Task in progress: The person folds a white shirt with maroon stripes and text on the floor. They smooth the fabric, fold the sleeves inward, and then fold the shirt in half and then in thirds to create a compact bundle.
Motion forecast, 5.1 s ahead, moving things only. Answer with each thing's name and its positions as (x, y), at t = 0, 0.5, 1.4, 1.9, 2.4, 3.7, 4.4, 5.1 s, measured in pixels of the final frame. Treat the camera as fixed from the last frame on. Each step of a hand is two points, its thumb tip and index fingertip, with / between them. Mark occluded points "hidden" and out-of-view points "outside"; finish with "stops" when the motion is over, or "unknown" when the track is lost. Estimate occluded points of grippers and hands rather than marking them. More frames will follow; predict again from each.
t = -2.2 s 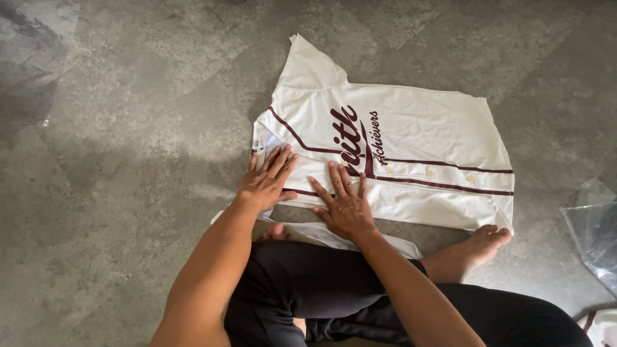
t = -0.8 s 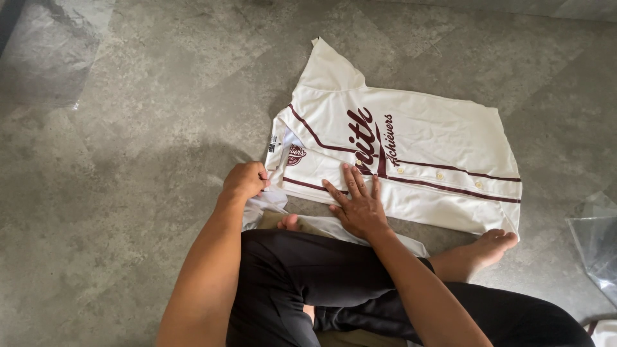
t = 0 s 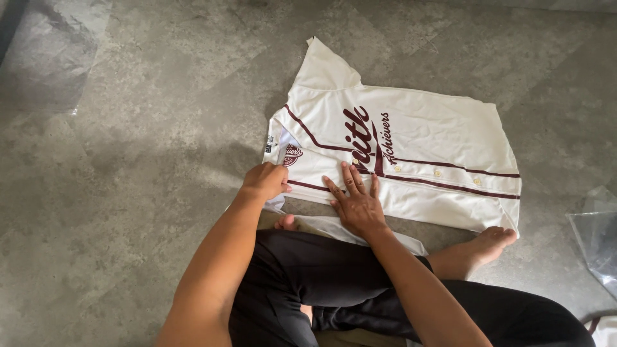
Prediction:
left hand: (289, 191)/(284, 187) (289, 191)/(284, 186) (342, 184)/(349, 168) (345, 189)/(357, 170) (340, 184)/(336, 151) (301, 82)/(285, 73) (307, 64)/(307, 65) (294, 127)/(297, 122)
right hand: (330, 200)/(324, 178) (360, 206)/(369, 175) (502, 210)/(505, 197) (495, 200)/(504, 191) (481, 204)/(478, 186) (489, 115)/(488, 111) (504, 108)/(498, 108) (503, 160)/(496, 157)

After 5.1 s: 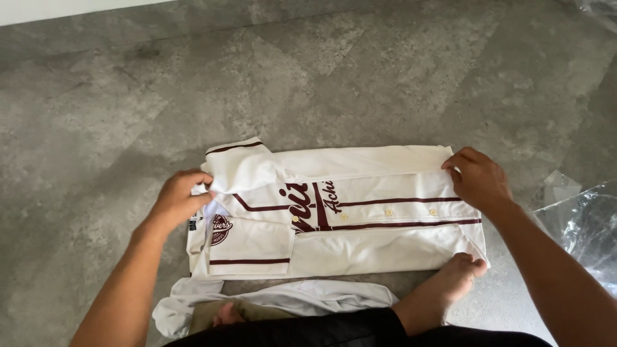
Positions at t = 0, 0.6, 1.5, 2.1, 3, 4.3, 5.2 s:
left hand: (212, 197)/(214, 189) (220, 202)/(217, 195) (224, 204)/(223, 198) (220, 214)/(216, 200) (217, 200)/(207, 194) (222, 226)/(224, 222) (213, 190)/(210, 187)
right hand: (453, 172)/(446, 169) (450, 182)/(449, 179) (273, 192)/(274, 182) (276, 186)/(275, 174) (289, 196)/(284, 179) (458, 183)/(448, 182) (230, 230)/(220, 208)

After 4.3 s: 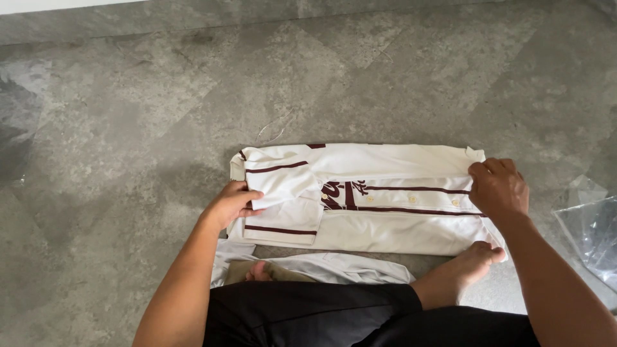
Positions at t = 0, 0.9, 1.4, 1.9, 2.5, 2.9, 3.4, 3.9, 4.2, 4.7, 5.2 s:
left hand: (264, 194)/(265, 192) (255, 165)/(251, 162) (246, 158)/(231, 151) (228, 155)/(229, 149) (238, 155)/(236, 153) (238, 153)/(236, 161) (245, 154)/(243, 162) (245, 150)/(242, 150) (243, 147)/(239, 150) (245, 151)/(247, 144) (249, 152)/(243, 136)
right hand: (486, 178)/(475, 177) (268, 201)/(262, 180) (270, 199)/(268, 184) (274, 193)/(270, 180) (326, 172)/(333, 148) (391, 156)/(390, 139) (480, 156)/(488, 149) (478, 152)/(474, 144) (481, 148)/(487, 135) (476, 156)/(472, 151) (479, 157)/(478, 143)

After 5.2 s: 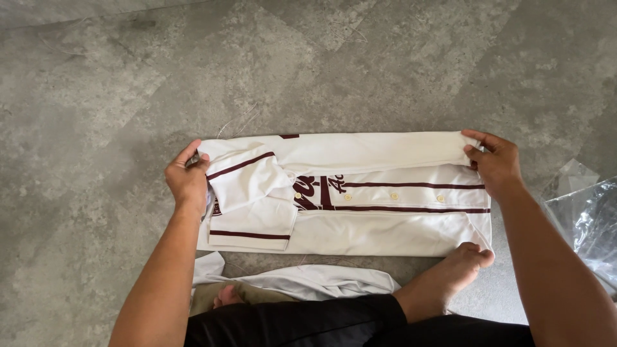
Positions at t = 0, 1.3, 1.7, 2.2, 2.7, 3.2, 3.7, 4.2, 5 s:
left hand: (207, 159)/(199, 141) (195, 167)/(195, 157) (195, 157)/(181, 147) (196, 149)/(193, 150) (201, 142)/(195, 143) (193, 148)/(191, 154) (159, 149)/(175, 149) (185, 161)/(174, 161) (247, 188)/(249, 181)
right hand: (464, 148)/(463, 132) (445, 148)/(440, 143) (453, 146)/(452, 141) (460, 141)/(463, 138) (461, 140)/(467, 135) (457, 137)/(460, 137) (447, 140)/(466, 124) (409, 170)/(405, 143) (458, 165)/(452, 165)

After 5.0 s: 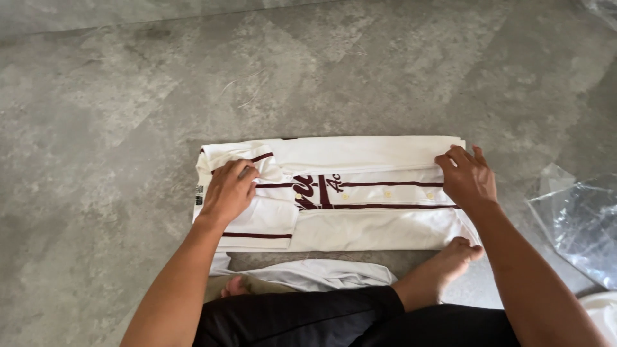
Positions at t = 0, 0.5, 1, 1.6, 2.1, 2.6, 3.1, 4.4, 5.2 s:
white jersey with maroon stripes: (335, 194) (333, 193) (339, 196) (353, 197) (354, 198) (351, 197) stops
left hand: (253, 185)/(255, 178) (264, 179)/(260, 153) (271, 186)/(256, 158) (223, 160)/(219, 155) (221, 153)/(213, 156) (230, 171)/(217, 177) (228, 171)/(214, 157) (257, 183)/(242, 150) (260, 185)/(241, 150)
right hand: (449, 165)/(443, 166) (434, 168)/(435, 149) (441, 164)/(451, 144) (344, 173)/(340, 144) (283, 176)/(287, 150) (277, 166)/(286, 162) (289, 163)/(291, 149) (242, 201)/(245, 169) (269, 185)/(275, 153)

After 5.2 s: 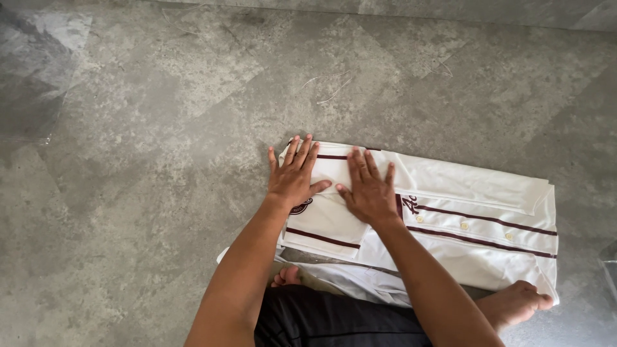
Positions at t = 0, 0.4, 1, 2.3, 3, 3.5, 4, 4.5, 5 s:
left hand: (329, 183)/(317, 145) (332, 174)/(316, 140) (333, 194)/(325, 150) (292, 157)/(296, 151) (300, 155)/(296, 156) (298, 148)/(294, 149) (300, 143)/(292, 146) (289, 141)/(288, 143) (295, 146)/(295, 141)

